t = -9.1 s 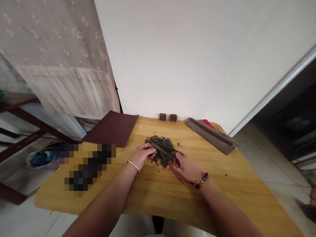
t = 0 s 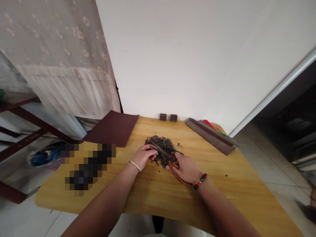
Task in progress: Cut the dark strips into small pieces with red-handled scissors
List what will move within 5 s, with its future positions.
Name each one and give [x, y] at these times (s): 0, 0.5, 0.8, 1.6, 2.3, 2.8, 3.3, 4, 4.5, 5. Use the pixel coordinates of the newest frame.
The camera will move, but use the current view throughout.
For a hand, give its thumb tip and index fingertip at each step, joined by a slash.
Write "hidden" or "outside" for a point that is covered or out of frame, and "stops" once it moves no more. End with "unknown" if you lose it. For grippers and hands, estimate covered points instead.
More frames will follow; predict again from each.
right hand: [168, 164]/[172, 158] [170, 162]/[173, 159] [169, 162]/[173, 155] [169, 160]/[172, 159] [167, 162]/[171, 159] [169, 163]/[172, 157] [169, 162]/[174, 163] [169, 164]/[173, 162] [170, 161]/[173, 161] [167, 163]/[171, 159]

